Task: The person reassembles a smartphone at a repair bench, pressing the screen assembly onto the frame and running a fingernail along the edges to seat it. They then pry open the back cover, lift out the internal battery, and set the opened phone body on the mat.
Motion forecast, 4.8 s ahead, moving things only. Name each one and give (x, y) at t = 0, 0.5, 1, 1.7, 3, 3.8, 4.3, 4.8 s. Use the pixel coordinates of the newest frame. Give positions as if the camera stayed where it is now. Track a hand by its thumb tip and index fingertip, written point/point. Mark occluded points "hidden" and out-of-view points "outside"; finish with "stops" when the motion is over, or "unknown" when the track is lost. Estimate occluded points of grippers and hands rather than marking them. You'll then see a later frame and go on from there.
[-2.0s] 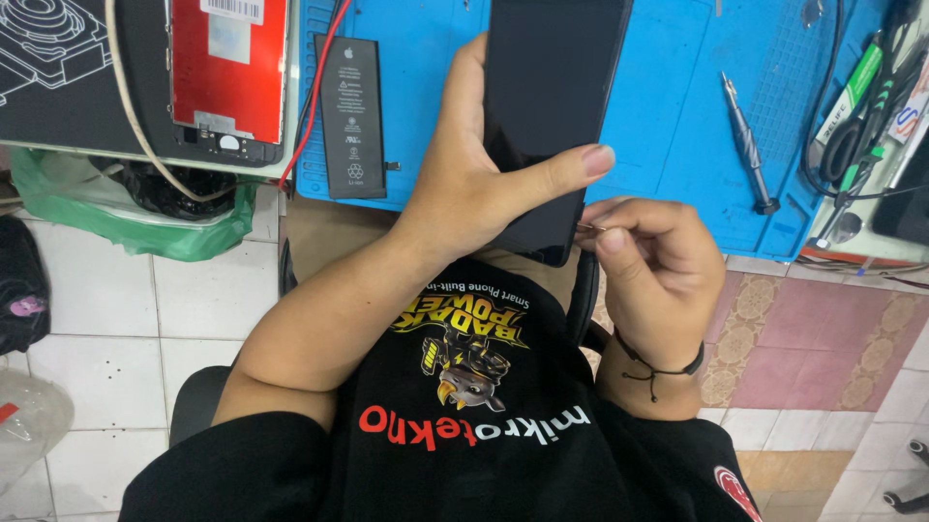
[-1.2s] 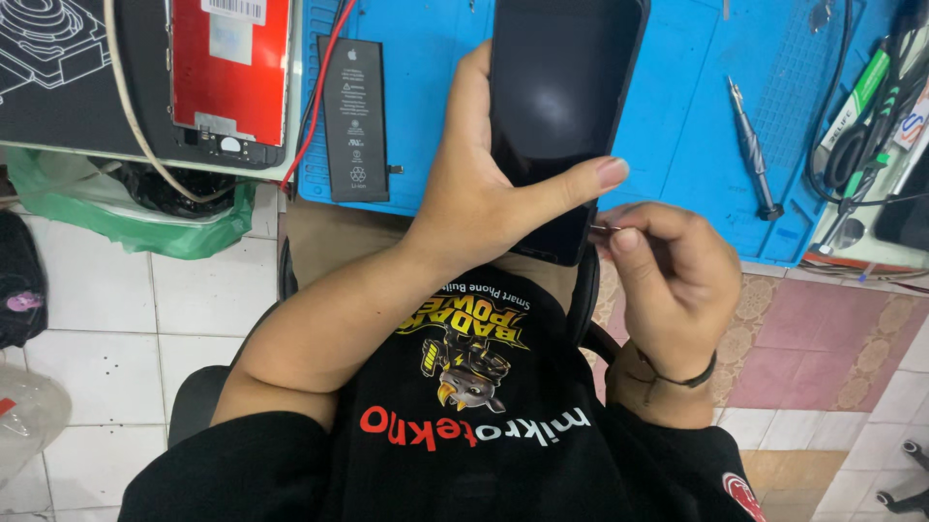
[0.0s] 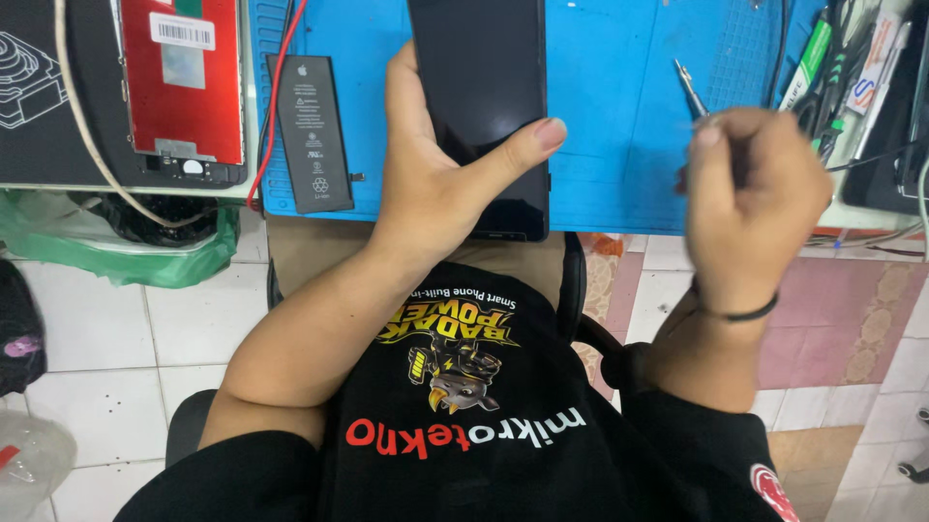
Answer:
black smartphone: (486, 101) (487, 106) (496, 111) (495, 115) (485, 110) (489, 125) (492, 134) (493, 134)
metal SIM ejector pin: (691, 125) (721, 111) (755, 97) stops
left hand: (551, 139)/(465, 45) (518, 131)/(461, 46) (523, 138)/(493, 64) (525, 134)/(487, 64) (519, 135)/(477, 63) (532, 157)/(483, 67) (531, 167)/(485, 70) (535, 174)/(483, 71)
right hand: (714, 137)/(712, 148) (760, 124)/(767, 109) (570, 184)/(568, 157) (559, 180)/(551, 166) (742, 50)/(743, 33) (542, 237)/(539, 220) (540, 245)/(538, 228) (540, 246)/(542, 231)

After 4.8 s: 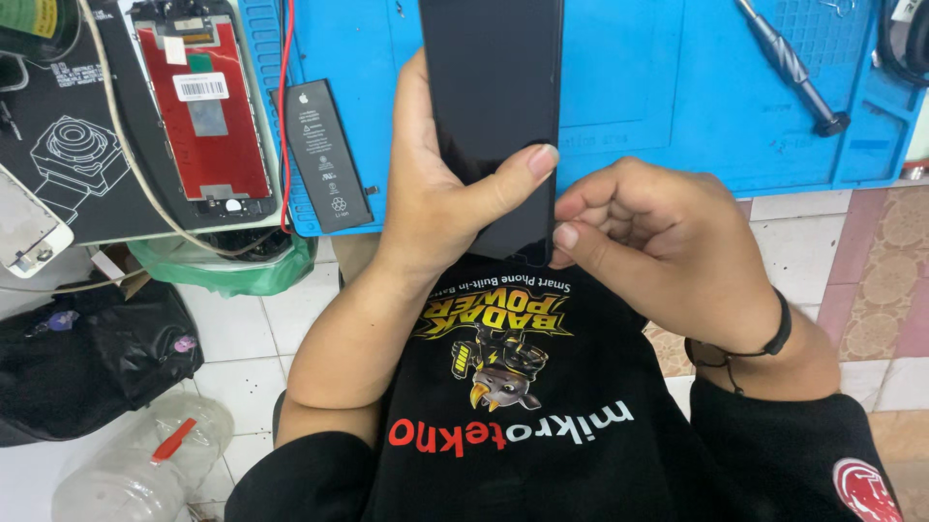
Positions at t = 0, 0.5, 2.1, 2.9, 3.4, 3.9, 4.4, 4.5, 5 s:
black smartphone: (496, 123) (503, 116) (485, 127) (497, 128) (499, 134) (524, 143) (523, 143) (522, 143) (559, 111)
left hand: (548, 161)/(478, 56) (564, 160)/(480, 62) (531, 141)/(468, 57) (541, 148)/(488, 59) (544, 164)/(491, 66) (562, 175)/(511, 68) (560, 181)/(514, 73) (560, 180)/(516, 71) (593, 166)/(544, 35)
right hand: (566, 235)/(568, 218) (576, 213)/(586, 197) unknown

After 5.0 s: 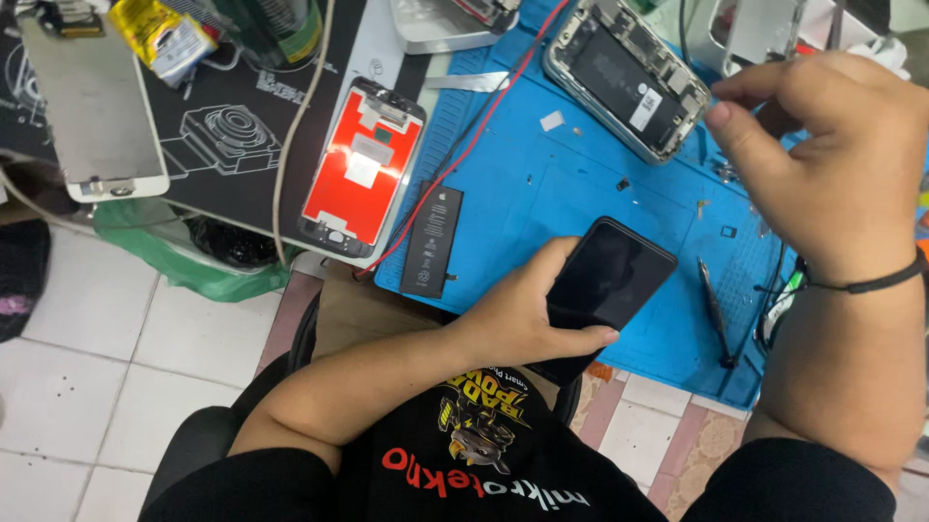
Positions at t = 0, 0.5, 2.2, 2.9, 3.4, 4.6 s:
black smartphone: (598, 294) (614, 288) (541, 255) (476, 306) (484, 329) (482, 316)
left hand: (611, 340)/(604, 245) (620, 334)/(614, 242) (579, 313)/(535, 206) (554, 382)/(423, 206) (562, 408)/(427, 223) (546, 369)/(448, 247)
right hand: (729, 120)/(742, 109) (492, 131)/(484, 97) unknown

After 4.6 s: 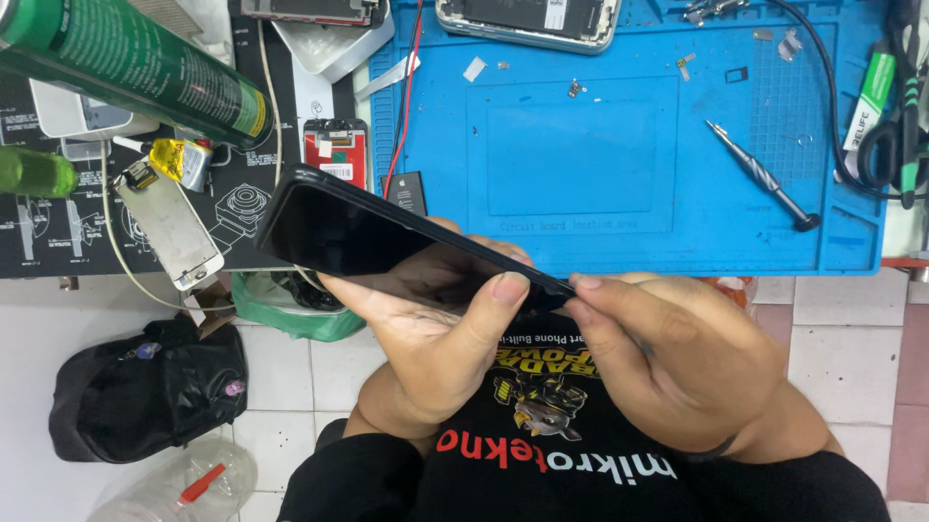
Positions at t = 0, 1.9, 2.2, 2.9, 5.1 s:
black smartphone: (418, 249) (499, 191) (505, 168) (523, 178) (511, 180)
left hand: (506, 281)/(376, 205) (524, 224)/(486, 127) (555, 204)/(485, 125) (578, 199)/(486, 138) (567, 205)/(494, 137)

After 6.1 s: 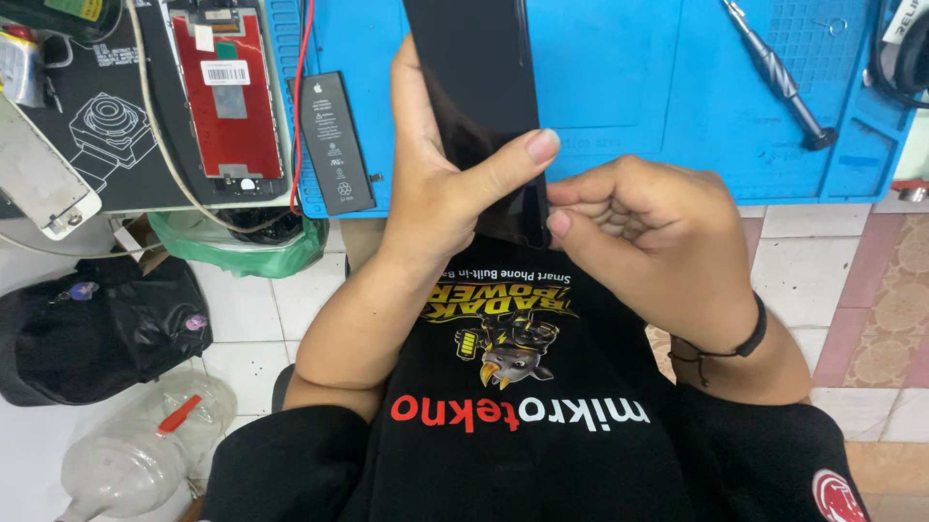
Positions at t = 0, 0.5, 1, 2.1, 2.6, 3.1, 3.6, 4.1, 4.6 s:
black smartphone: (482, 113) (486, 106) (527, 119) (546, 169) (544, 152) (548, 130) (560, 141) (559, 159) (567, 161)
left hand: (548, 148)/(461, 29) (555, 147)/(460, 26) (571, 169)/(495, 38) (576, 227)/(524, 93) (577, 195)/(533, 75) (583, 179)/(531, 17) (598, 220)/outside (552, 211)/(579, 91) (538, 208)/(616, 31)
right hand: (557, 220)/(561, 200) (553, 203)/(562, 195) (566, 186)/(586, 115) (591, 236)/(621, 119) (612, 184)/(632, 53) (636, 137)/(640, 40) (643, 176)/(661, 124) (628, 215)/(627, 161) (626, 205)/(580, 110)

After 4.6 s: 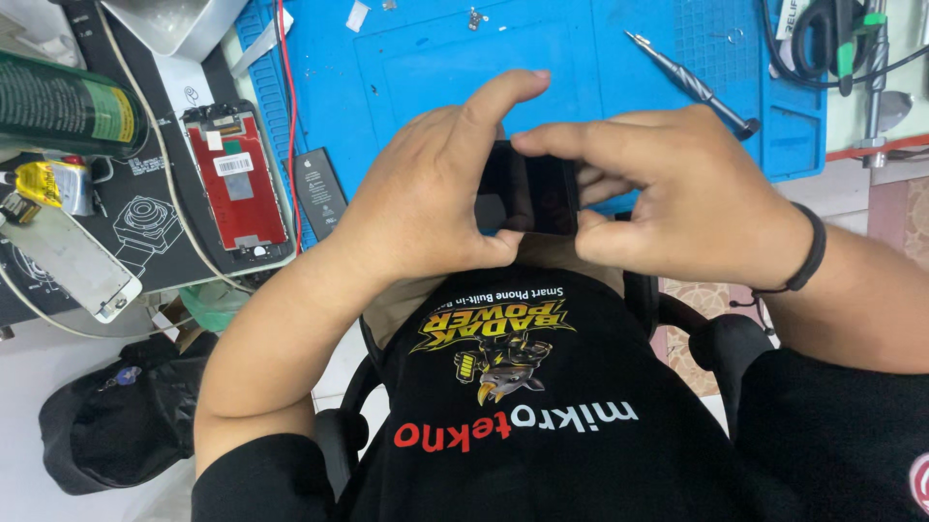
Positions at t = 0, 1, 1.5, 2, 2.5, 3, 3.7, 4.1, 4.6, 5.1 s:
black smartphone: (525, 188) (459, 127) (461, 127) (466, 133) (492, 140) (493, 145) (511, 154) (511, 152) (513, 158) (522, 171)
left hand: (513, 234)/(538, 80) (498, 118)/(435, 82) (513, 122)/(429, 67) (548, 158)/(391, 63) (565, 179)/(430, 48) (551, 175)/(430, 45) (565, 182)/(450, 56) (558, 180)/(449, 49) (557, 183)/(453, 61) (551, 189)/(471, 80)
right hand: (586, 219)/(527, 145) (564, 220)/(547, 175) (566, 217)/(552, 179) (565, 240)/(562, 208) (562, 244)/(555, 207) (553, 241)/(546, 203) (564, 222)/(565, 183) (556, 221)/(557, 194) (558, 218)/(559, 195) (563, 216)/(569, 173)

